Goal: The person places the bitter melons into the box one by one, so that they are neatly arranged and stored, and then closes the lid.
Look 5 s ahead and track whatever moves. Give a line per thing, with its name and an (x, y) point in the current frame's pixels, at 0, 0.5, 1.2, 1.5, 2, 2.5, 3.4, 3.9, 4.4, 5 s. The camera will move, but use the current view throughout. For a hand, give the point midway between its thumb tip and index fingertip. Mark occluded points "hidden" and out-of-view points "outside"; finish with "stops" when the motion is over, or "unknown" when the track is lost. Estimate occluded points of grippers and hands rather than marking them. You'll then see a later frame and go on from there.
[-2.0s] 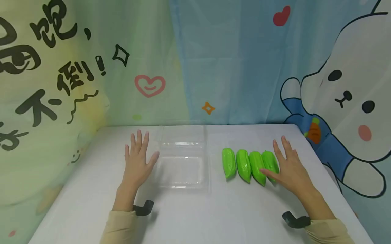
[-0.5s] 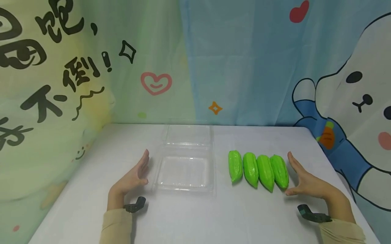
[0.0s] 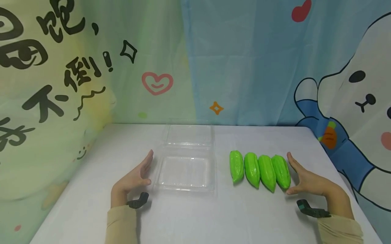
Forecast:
green bitter melon: (282, 172) (282, 172) (282, 172) (282, 172) (282, 171) (282, 172) (287, 170) (286, 167) (285, 164) (278, 164)

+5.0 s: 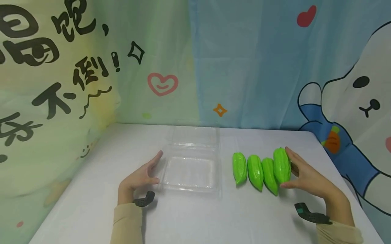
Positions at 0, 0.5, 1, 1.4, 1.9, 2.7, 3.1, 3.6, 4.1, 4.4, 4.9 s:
green bitter melon: (282, 166) (275, 165) (264, 167) (256, 168) (250, 170) (230, 165) (210, 161) (194, 158) (184, 154) (180, 154) (176, 157)
right hand: (285, 163) (278, 163) (267, 165) (260, 166) (254, 168) (235, 165) (216, 161) (201, 157) (191, 153) (187, 153) (182, 155)

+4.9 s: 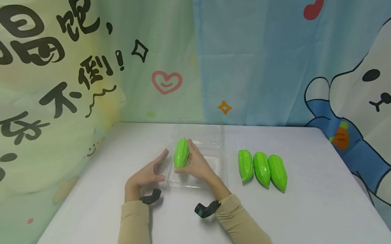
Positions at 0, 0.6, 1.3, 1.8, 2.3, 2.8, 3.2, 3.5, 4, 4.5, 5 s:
green bitter melon: (181, 155) (179, 159) (179, 163) (178, 164) stops
right hand: (187, 153) (185, 158) (184, 161) stops

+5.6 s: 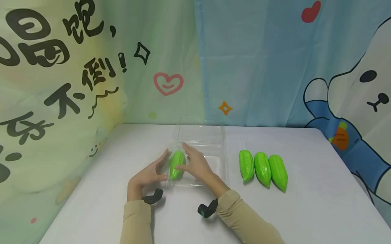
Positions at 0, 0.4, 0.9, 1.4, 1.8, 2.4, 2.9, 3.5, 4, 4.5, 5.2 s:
right hand: (184, 154) (188, 151) (205, 151) (233, 155) (254, 160) (280, 166) (285, 168) (285, 170) (284, 170) (282, 170) (280, 169)

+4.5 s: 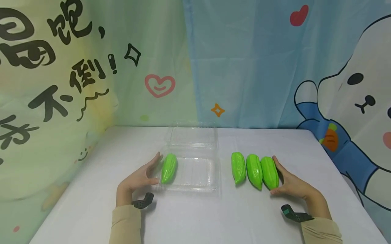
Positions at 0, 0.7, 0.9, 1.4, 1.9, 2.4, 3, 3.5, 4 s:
green bitter melon: (269, 173) (269, 172) (269, 172) (269, 172) (269, 171) (269, 171) (271, 169) (272, 167) (270, 164)
right hand: (273, 171) (272, 170) (272, 170) (271, 170) (272, 169) (272, 169) (274, 168) (276, 165) (275, 162)

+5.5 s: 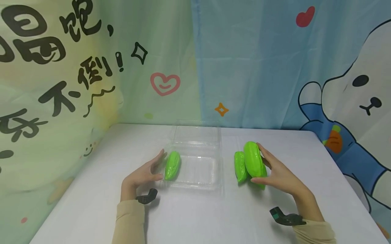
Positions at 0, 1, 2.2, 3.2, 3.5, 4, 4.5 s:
green bitter melon: (254, 160) (225, 175) (225, 175) (232, 170) (231, 169) (229, 165) (212, 158)
right hand: (257, 160) (231, 173) (229, 174) (236, 169) (236, 168) (234, 165) (216, 157)

